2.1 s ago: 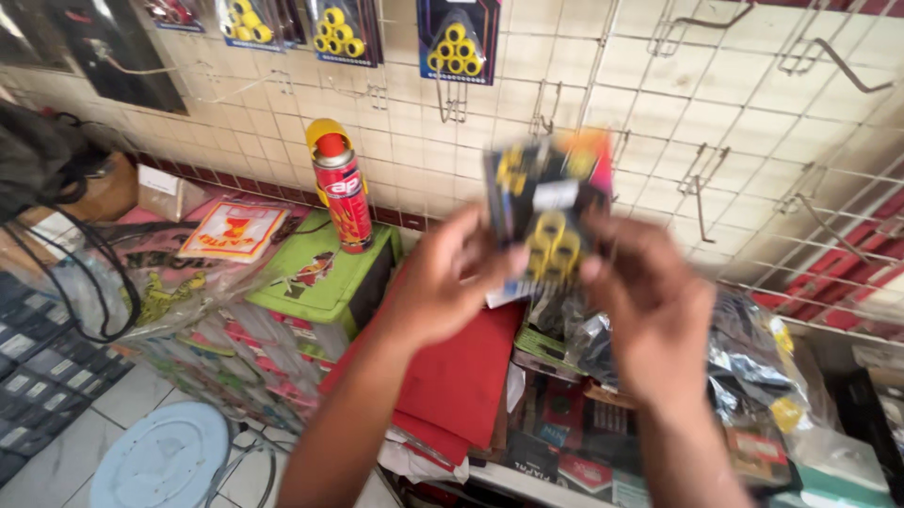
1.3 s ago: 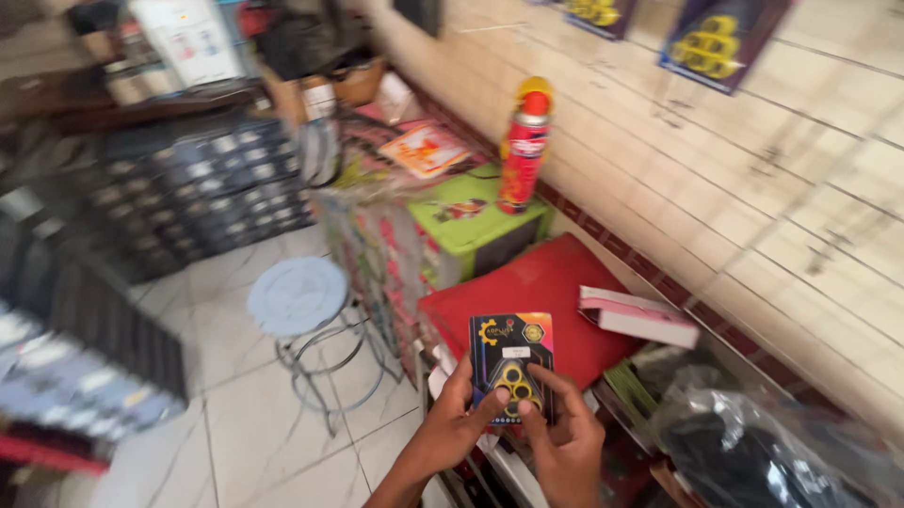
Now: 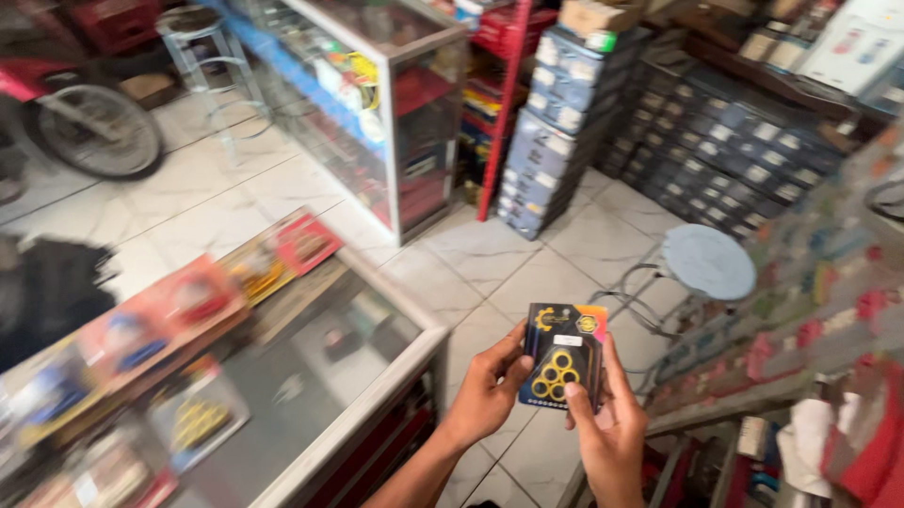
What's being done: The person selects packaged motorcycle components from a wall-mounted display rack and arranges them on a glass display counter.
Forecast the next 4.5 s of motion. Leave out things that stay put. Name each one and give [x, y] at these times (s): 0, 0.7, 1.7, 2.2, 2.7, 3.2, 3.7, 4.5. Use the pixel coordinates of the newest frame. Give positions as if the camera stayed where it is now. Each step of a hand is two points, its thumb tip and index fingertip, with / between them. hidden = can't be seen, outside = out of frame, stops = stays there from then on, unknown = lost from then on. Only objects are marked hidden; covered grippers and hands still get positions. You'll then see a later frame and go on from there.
blister pack of yellow roller weights: [564, 357] outside outside outside hidden hidden hidden hidden
left hand: [531, 360]/[531, 319] outside outside outside unknown
right hand: [570, 386]/[605, 336] outside/[270, 464] outside outside unknown

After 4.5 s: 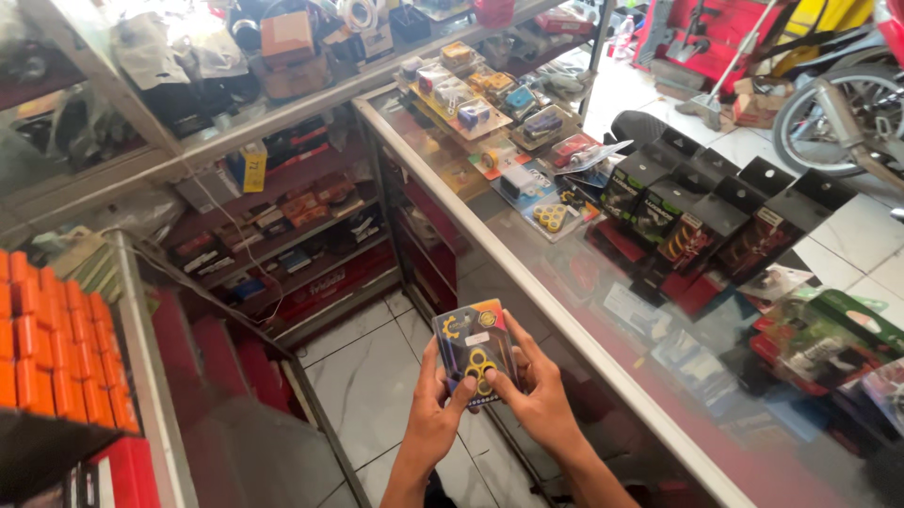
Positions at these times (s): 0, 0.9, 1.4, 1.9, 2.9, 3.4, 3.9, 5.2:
blister pack of yellow roller weights: [476, 353] [398, 280] [385, 211] [442, 152] [519, 116] [538, 131] [568, 161] [556, 134]
left hand: [474, 375]/[445, 327] [391, 291]/[380, 253] [382, 220]/[373, 191] [435, 158]/[429, 132] [506, 118]/[516, 94] [509, 136]/[536, 114] [515, 124]/[541, 104] [524, 148]/[547, 125]
right hand: [487, 373]/[504, 309] [398, 307]/[433, 247] [387, 231]/[416, 182] [444, 170]/[475, 132] [520, 134]/[560, 112] [536, 141]/[576, 133] [566, 164]/[598, 166] [534, 145]/[569, 142]

